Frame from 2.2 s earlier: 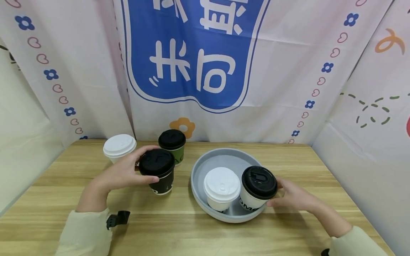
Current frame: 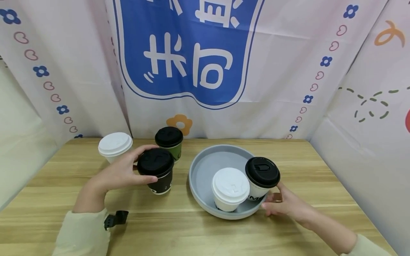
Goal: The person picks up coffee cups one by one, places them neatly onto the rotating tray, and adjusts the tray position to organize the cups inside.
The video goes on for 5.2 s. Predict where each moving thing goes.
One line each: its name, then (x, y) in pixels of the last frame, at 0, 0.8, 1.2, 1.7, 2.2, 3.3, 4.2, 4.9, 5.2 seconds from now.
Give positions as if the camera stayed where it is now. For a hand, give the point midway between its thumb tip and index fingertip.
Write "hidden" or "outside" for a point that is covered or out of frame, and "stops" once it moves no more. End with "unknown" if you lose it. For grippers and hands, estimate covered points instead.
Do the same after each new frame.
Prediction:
white cup with white lid: (230, 190) (233, 190) (235, 190) (238, 190) stops
black cup with black lid: (157, 170) (159, 170) (160, 167) (168, 163) (180, 163) (203, 170) (205, 175) stops
left hand: (154, 162) (155, 162) (156, 160) (163, 155) (175, 156) (200, 163) (203, 167) (197, 165) (183, 157)

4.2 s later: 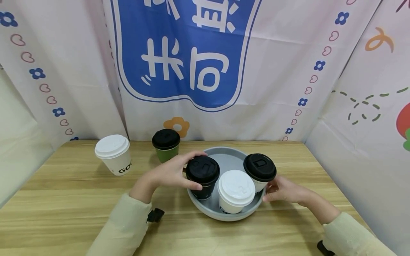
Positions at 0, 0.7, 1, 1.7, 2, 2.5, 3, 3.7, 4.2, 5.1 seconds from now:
white cup with white lid: (115, 155) (115, 155) (115, 155) (115, 155) (115, 155) (115, 155) (117, 155) (116, 156) (113, 157) (122, 160)
left hand: (200, 169) (194, 167) (180, 159) (130, 140) (115, 136) (108, 140) (107, 143) (108, 146) (105, 146) (115, 150)

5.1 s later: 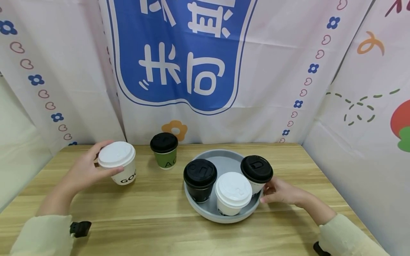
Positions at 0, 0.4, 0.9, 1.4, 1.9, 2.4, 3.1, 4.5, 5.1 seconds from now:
white cup with black lid: (256, 175) (256, 175) (256, 175) (256, 175) (256, 173) (256, 172) (255, 170) (254, 164) (252, 160)
white cup with white lid: (233, 193) (233, 193) (233, 193) (233, 193) (234, 193) (236, 193) (238, 193) (244, 191) (248, 190)
black cup with black lid: (201, 180) (201, 180) (201, 180) (201, 180) (201, 180) (202, 182) (203, 183) (208, 188) (212, 190)
white cup with white lid: (120, 163) (128, 164) (139, 164) (150, 164) (154, 165) stops
left hand: (113, 154) (122, 155) (134, 156) (145, 155) (150, 156) unknown
right hand: (252, 191) (252, 190) (252, 190) (252, 190) (252, 190) (253, 189) (257, 187) (253, 186) (252, 181)

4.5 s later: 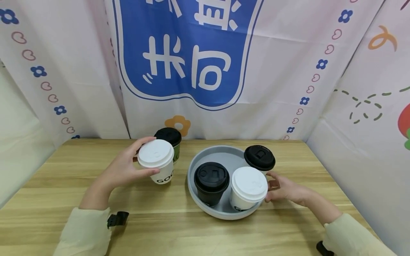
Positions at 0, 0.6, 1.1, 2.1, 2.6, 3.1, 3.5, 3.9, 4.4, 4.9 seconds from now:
white cup with black lid: (258, 161) (257, 158) (255, 156) (255, 157) (254, 156) (253, 155) (250, 155) stops
white cup with white lid: (247, 188) (252, 187) (253, 185) (253, 186) (253, 185) (255, 183) (257, 181) stops
black cup with black lid: (211, 184) (216, 187) (219, 187) (218, 187) (219, 188) (222, 189) (225, 190) stops
white cup with white lid: (158, 161) (158, 162) (158, 161) (158, 161) (159, 160) (160, 159) (161, 158) (168, 156) (184, 157) (197, 161)
left hand: (153, 153) (152, 153) (152, 153) (153, 153) (154, 152) (155, 152) (156, 150) (161, 148) (179, 149) (193, 154)
right hand: (257, 184) (256, 178) (256, 176) (254, 194) (255, 193) (256, 190) (257, 185) stops

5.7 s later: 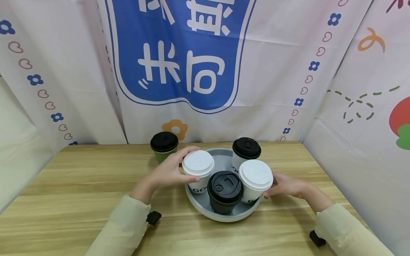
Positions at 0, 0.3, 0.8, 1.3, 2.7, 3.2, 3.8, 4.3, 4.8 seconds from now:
green cup with black lid: (165, 148) (165, 148) (165, 148) (165, 148) (167, 150) (167, 150) (167, 153) (161, 155) (158, 158)
left hand: (195, 163) (195, 163) (194, 163) (177, 150) (157, 140) (160, 142) (160, 145) (154, 147) (150, 150)

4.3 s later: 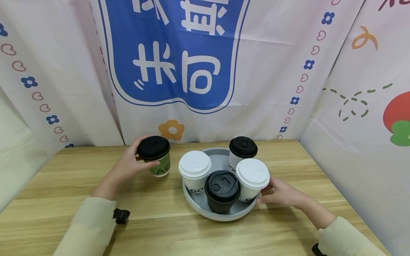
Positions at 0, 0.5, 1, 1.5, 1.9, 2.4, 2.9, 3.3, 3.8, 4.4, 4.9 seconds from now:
white cup with black lid: (242, 154) (241, 154) (239, 152) (238, 152) (238, 152) (234, 151) (227, 149) (221, 148) stops
white cup with white lid: (251, 180) (251, 180) (253, 176) (253, 174) (253, 174) (253, 169) (252, 162) (248, 157) stops
black cup with black lid: (222, 192) (223, 192) (228, 192) (229, 192) (229, 192) (234, 191) (241, 189) (247, 185) stops
white cup with white lid: (195, 172) (195, 172) (196, 175) (197, 176) (197, 176) (199, 179) (205, 184) (213, 188) stops
green cup with black lid: (156, 156) (153, 158) (153, 159) (151, 158) (150, 157) (149, 156) stops
left hand: (151, 148) (147, 151) (147, 152) (145, 151) (144, 150) (143, 150) stops
right hand: (250, 189) (250, 189) (251, 185) (253, 187) (250, 199) (247, 194) (248, 186) (245, 183) (249, 187) (251, 198) (247, 194)

